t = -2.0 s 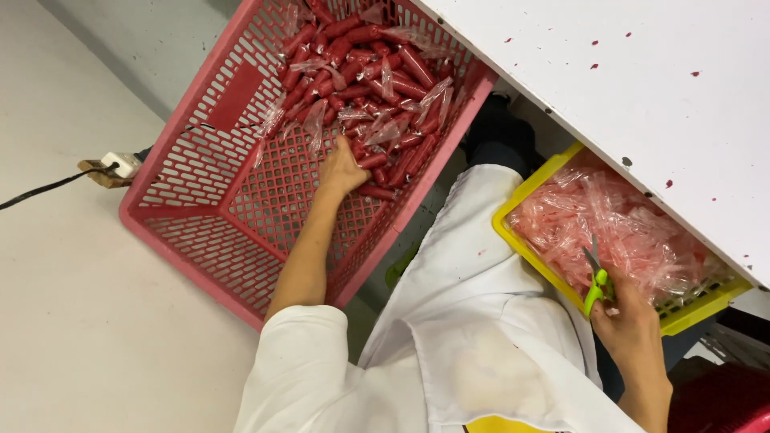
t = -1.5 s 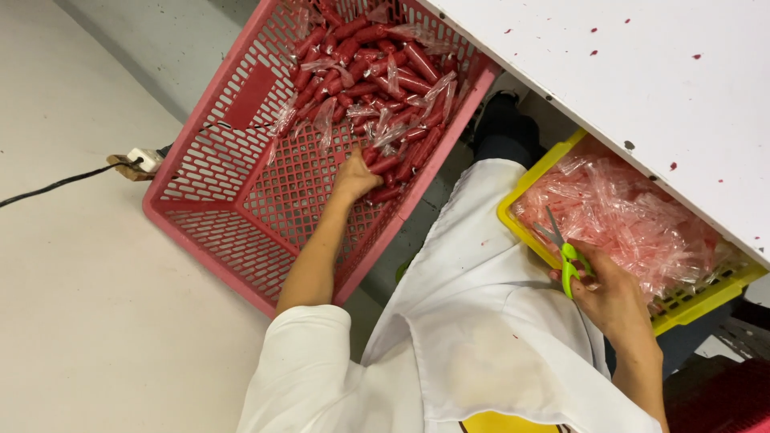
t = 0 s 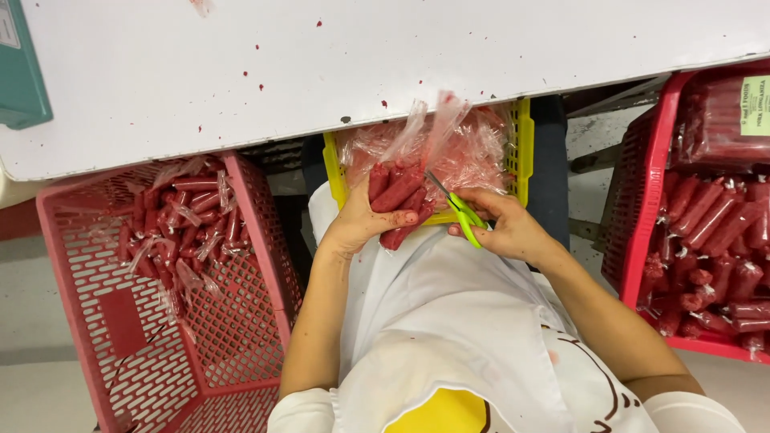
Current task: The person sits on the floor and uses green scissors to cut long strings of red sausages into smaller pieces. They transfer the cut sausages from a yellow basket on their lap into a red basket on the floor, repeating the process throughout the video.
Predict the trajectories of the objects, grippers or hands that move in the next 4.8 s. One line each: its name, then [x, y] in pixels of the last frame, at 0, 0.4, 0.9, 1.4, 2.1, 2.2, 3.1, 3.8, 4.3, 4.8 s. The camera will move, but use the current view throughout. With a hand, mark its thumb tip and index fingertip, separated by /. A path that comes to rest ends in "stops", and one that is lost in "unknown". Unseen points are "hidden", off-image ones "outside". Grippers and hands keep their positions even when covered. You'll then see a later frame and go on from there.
green-handled scissors: [457, 206] [452, 201] [461, 197] [465, 202] [459, 207] [456, 205] [481, 202] outside outside [568, 87]
bunch of wrapped red sausages: [399, 198] [395, 196] [392, 192] [391, 203] [402, 209] [406, 212] [415, 216] [705, 242] [713, 214] hidden
left hand: [419, 219]/[405, 167] [410, 206]/[393, 164] [409, 204]/[390, 162] [404, 212]/[393, 169] [412, 231]/[407, 184] [416, 233]/[413, 184] [422, 234]/[420, 183] [706, 292]/[742, 225] [496, 166]/[504, 142] [232, 256]/[214, 258]
right hand: [453, 232]/[453, 193] [458, 221]/[447, 190] [467, 216]/[457, 186] [468, 224]/[462, 194] [467, 230]/[455, 197] [464, 225]/[451, 194] [488, 224]/[481, 193] outside outside [573, 110]/[559, 78]

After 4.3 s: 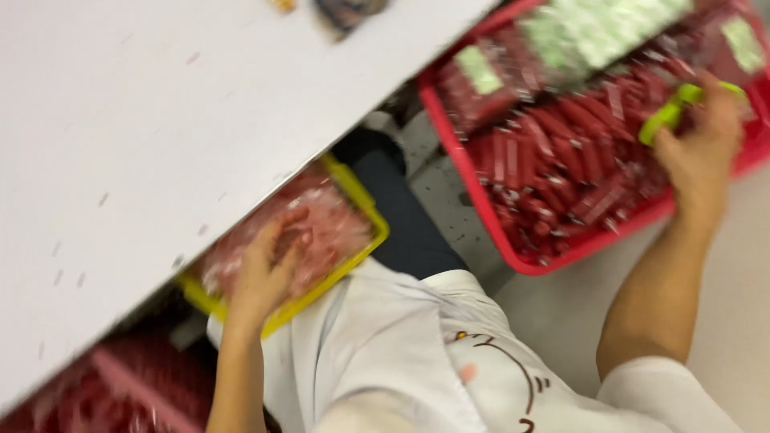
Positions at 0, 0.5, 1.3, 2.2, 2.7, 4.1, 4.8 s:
green-handled scissors: [680, 102] [340, 137] [152, 194] [168, 179] [214, 166] [196, 178] [278, 339]
bunch of wrapped red sausages: hidden hidden hidden hidden outside hidden [188, 379]
left hand: [299, 242]/[300, 217] [169, 432]/outside outside [113, 408]/[75, 417] outside/[185, 430] [252, 408]/[215, 413] [221, 379]/[161, 354]
right hand: [648, 118]/[685, 77] [356, 149]/[329, 135] [150, 210]/[146, 196] [152, 190]/[153, 172] [191, 164]/[199, 172] [176, 180]/[193, 187] [294, 348]/[262, 333]

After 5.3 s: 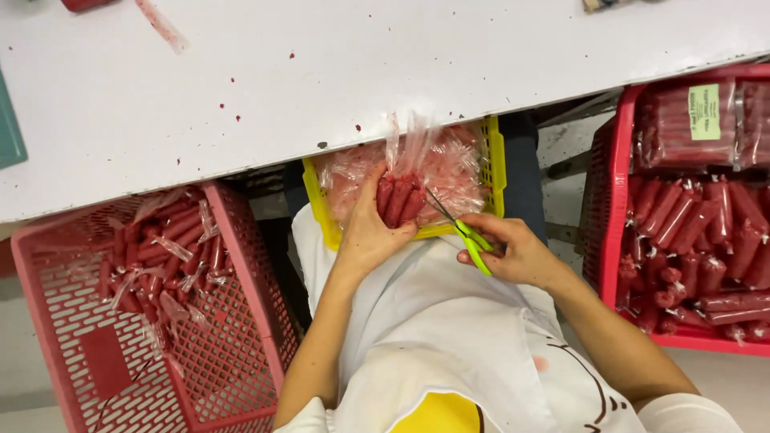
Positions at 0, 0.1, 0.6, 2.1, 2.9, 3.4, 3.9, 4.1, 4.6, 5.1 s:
green-handled scissors: [463, 231] [464, 230] [447, 230] [458, 232] [449, 233] [448, 232] [453, 228] [459, 221] [445, 252] [432, 228]
bunch of wrapped red sausages: [399, 198] [401, 203] [381, 213] [389, 223] [383, 226] [379, 222] [381, 220] [378, 216] [576, 202] [747, 202]
left hand: [419, 223]/[391, 159] [415, 230]/[394, 163] [390, 237]/[374, 173] [394, 253]/[396, 181] [361, 230]/[404, 176] [356, 218]/[405, 174] [356, 215]/[414, 197] [355, 210]/[411, 177] [605, 218]/[595, 160] [732, 221]/[719, 164]
right hand: [462, 258]/[459, 225] [461, 255]/[457, 222] [448, 255]/[440, 222] [463, 252]/[451, 224] [450, 258]/[444, 223] [447, 255]/[435, 222] [453, 252]/[444, 219] [460, 246]/[454, 212] [440, 248]/[440, 234] [435, 244]/[434, 219]

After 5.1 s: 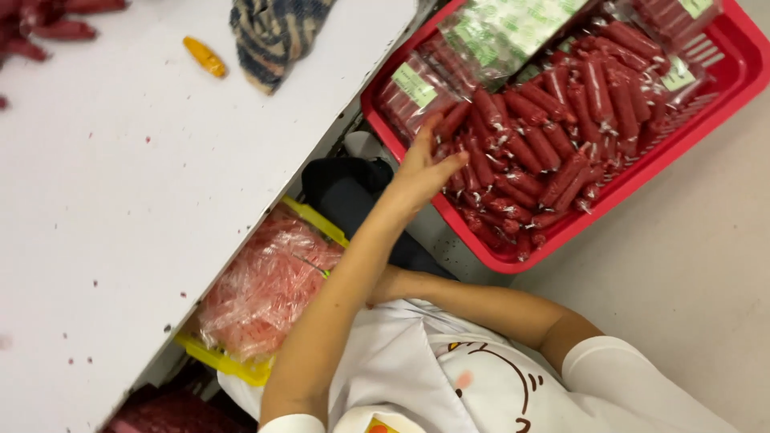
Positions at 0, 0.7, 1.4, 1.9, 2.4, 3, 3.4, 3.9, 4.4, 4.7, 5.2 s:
green-handled scissors: [315, 303] [250, 297] [134, 270] [128, 271] [138, 272] [143, 271] [148, 265] [132, 268] [200, 356] [261, 405] [320, 308]
bunch of wrapped red sausages: hidden hidden hidden hidden outside outside outside outside outside outside [235, 354]
left hand: [468, 154]/[440, 115] outside outside [185, 432]/outside outside outside outside outside outside outside [220, 361]/[237, 320]
right hand: [349, 301]/[333, 282] [271, 312]/[247, 300] [141, 282]/[133, 273] [137, 283]/[128, 274] [150, 281]/[133, 274] [160, 277]/[136, 275] [158, 274]/[142, 269] [155, 277]/[130, 276] [211, 364]/[183, 360] [283, 407]/[241, 404] [335, 327]/[304, 303]

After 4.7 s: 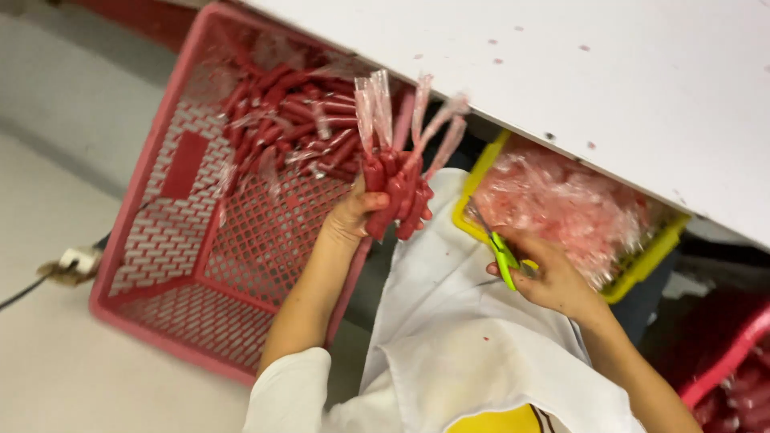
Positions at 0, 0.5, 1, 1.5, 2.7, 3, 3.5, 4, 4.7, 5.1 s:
green-handled scissors: [497, 247] [588, 277] [587, 290] [575, 271] [572, 281] [572, 276] [578, 272] [583, 286] stops
bunch of wrapped red sausages: [396, 194] [571, 220] [564, 226] [550, 228] [558, 232] [557, 237] [556, 238] [570, 234] [571, 236] [562, 239]
left hand: [392, 203]/[413, 163] [575, 212]/[594, 209] [572, 219]/[584, 218] [563, 233]/[569, 225] [573, 241]/[586, 228] [569, 246]/[583, 230] [564, 244]/[583, 231] [563, 236]/[600, 230] [565, 235]/[595, 237] [556, 241]/[586, 237]
right hand: [499, 268]/[496, 227] [574, 297]/[587, 258] [574, 305]/[586, 266] [561, 292]/[573, 253] [565, 307]/[574, 269] [561, 300]/[571, 262] [567, 297]/[576, 261] [573, 304]/[581, 270] [576, 307]/[582, 272] [578, 303]/[588, 269]

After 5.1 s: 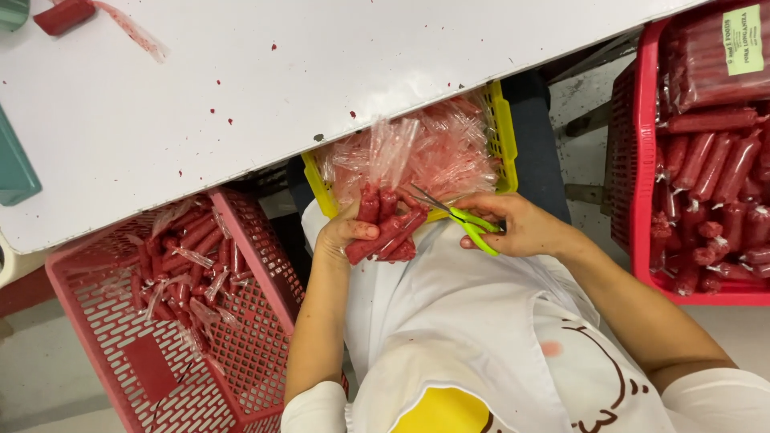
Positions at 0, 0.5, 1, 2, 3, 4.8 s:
green-handled scissors: [458, 216] [467, 222] [472, 227] [473, 219] [468, 215] outside
bunch of wrapped red sausages: [385, 225] [393, 231] [399, 236] [405, 237] [404, 228] hidden
left hand: [375, 236]/[409, 199] [392, 251]/[422, 216] [397, 259]/[431, 216] [405, 251]/[434, 214] [411, 242]/[434, 208] [442, 180]/[446, 130]
right hand: [466, 241]/[452, 206] [478, 239]/[462, 210] [484, 245]/[465, 216] [483, 239]/[466, 212] [476, 237]/[459, 204] outside

